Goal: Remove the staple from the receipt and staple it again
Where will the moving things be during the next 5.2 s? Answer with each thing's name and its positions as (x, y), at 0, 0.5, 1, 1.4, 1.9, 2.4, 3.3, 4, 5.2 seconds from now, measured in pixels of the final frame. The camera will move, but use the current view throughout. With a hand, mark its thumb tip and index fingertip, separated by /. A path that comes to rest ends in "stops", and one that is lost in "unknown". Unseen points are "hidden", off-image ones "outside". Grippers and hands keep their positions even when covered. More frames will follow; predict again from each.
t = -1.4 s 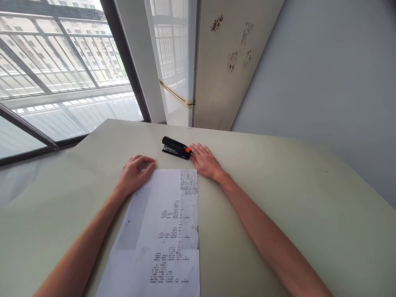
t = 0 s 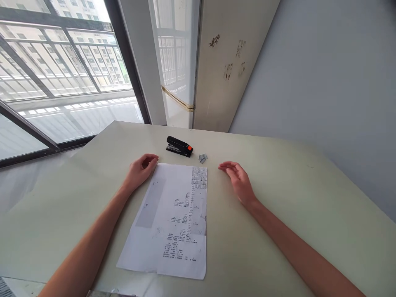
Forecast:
black stapler with orange button: (179, 147) (179, 147) (179, 147) (179, 147) (179, 147) (181, 145) (252, 195) (244, 195) (253, 190)
left hand: (158, 160)/(158, 160) (159, 159)/(159, 160) (159, 156)/(157, 159) (161, 155)/(156, 158) (157, 150)/(154, 150) (181, 146)/(179, 141) (252, 199)/(247, 191) (230, 198)/(227, 193) (223, 189)/(222, 188)
right hand: (228, 168)/(224, 166) (238, 180)/(234, 184) (238, 176)/(234, 181) (239, 177)/(234, 181) (239, 181)/(234, 184) (238, 181)/(233, 185) (264, 170)/(258, 173) (259, 172)/(251, 176) (254, 198)/(256, 191)

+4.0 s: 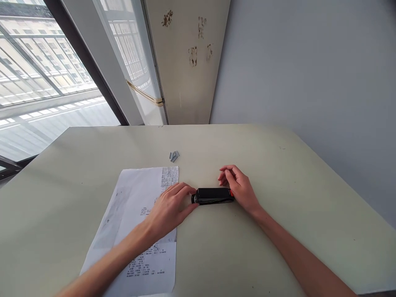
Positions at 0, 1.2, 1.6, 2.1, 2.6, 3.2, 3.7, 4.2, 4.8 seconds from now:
black stapler with orange button: (213, 196) (221, 189) stops
single strip of staples: hidden hidden hidden hidden (178, 160) (184, 183) (187, 186) (191, 192) (194, 192)
left hand: (197, 203)/(195, 198) (190, 195)/(190, 192) (170, 158)/(170, 155) (178, 159)/(174, 157) (181, 162)/(179, 163) (182, 185)/(187, 184) (184, 189)/(188, 187) (188, 192)/(190, 191) (190, 193)/(193, 194)
right hand: (225, 169)/(220, 174) (222, 198)/(225, 189) (222, 197)/(225, 188) (223, 197)/(223, 188) (222, 197)/(223, 188) (220, 197)/(220, 189) stops

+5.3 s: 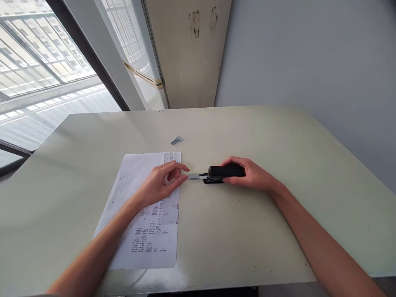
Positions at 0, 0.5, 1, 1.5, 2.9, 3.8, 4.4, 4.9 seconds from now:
black stapler with orange button: (225, 173) (225, 174) (224, 182) (218, 188) (214, 191) (213, 192) (209, 193) (202, 194)
printed paper receipt: (144, 208) (144, 208) (144, 208) (144, 208) (157, 229) (171, 243) (169, 243) (172, 242)
single strip of staples: (194, 177) (196, 177) (202, 191) hidden hidden hidden hidden hidden
left hand: (186, 176)/(188, 173) (191, 177)/(192, 174) (197, 195)/(198, 195) (202, 193)/(196, 192) (170, 164)/(163, 170) (176, 173)/(176, 168) (189, 232)/(199, 209) (192, 231)/(201, 209)
right hand: (224, 181)/(222, 173) (224, 181)/(221, 173) (228, 158)/(221, 169) (228, 157)/(215, 167) (211, 203)/(208, 190) (209, 194)/(205, 183) (192, 169)/(190, 172) (188, 173)/(187, 176)

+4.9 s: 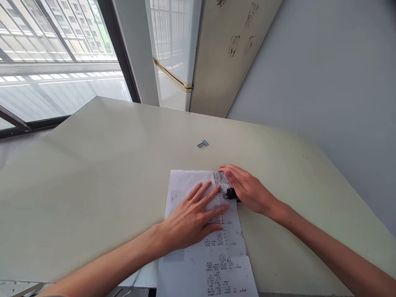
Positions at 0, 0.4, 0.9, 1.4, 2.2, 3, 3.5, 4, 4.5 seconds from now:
black stapler with orange button: (235, 194) (234, 194) (232, 195) (231, 195) (235, 194) (232, 195) (230, 198) (246, 192) (238, 193)
right hand: (227, 172)/(216, 175) (224, 172)/(216, 174) (222, 174)/(215, 174) (221, 174)/(214, 174) (228, 171)/(217, 175) (223, 174)/(217, 174) (219, 177)/(214, 169) (216, 176)/(211, 164) (238, 197)/(231, 185)

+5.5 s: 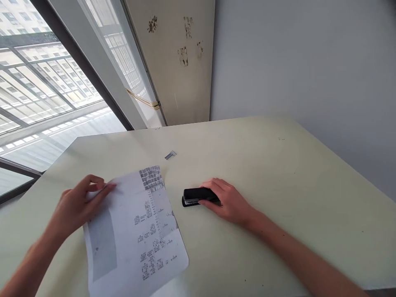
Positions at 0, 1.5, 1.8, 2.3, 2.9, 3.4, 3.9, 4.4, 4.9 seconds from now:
printed paper receipt: (133, 231) (261, 204) (262, 198) (268, 185) (271, 184) stops
single strip of staples: hidden hidden hidden hidden hidden hidden (172, 202) (169, 195) (166, 188)
left hand: (115, 185)/(97, 194) (168, 165)/(169, 174) (171, 167)/(171, 175) (171, 170)/(172, 178) (191, 215)/(189, 194) (190, 207)/(188, 195) (182, 207)/(181, 197) (154, 165)/(167, 172) (166, 175)/(173, 174)
right hand: (202, 200)/(200, 193) (252, 158)/(259, 149) (244, 158)/(254, 149) (260, 145)/(268, 133) (215, 178)/(206, 177) (214, 180)/(203, 176) (212, 181)/(206, 174) (200, 195)/(206, 192) (195, 191)/(196, 194)

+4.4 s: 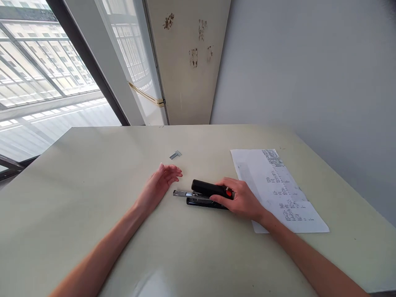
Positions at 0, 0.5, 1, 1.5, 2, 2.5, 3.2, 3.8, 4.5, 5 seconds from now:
black stapler with orange button: (210, 194) (205, 201) (210, 201) (212, 186) (212, 183) (191, 170) (166, 161) stops
single strip of staples: (177, 196) (174, 188) (171, 181) (169, 183) (167, 185) (166, 188) (168, 190) (222, 172) (266, 174) (300, 175)
left hand: (166, 163)/(176, 171) (173, 174)/(181, 174) (168, 170)/(174, 173) (178, 178)/(188, 172) (176, 174)/(181, 179) (170, 172)/(176, 177) (163, 171)/(183, 170) (171, 171)/(190, 175) stops
right hand: (211, 197)/(214, 195) (208, 193)/(204, 196) (211, 190)/(204, 188) (216, 182)/(214, 175) (215, 184)/(217, 176) (194, 172)/(191, 165) (172, 190)/(169, 183) (226, 174)/(225, 173) (287, 168)/(285, 166) (220, 184)/(216, 186)

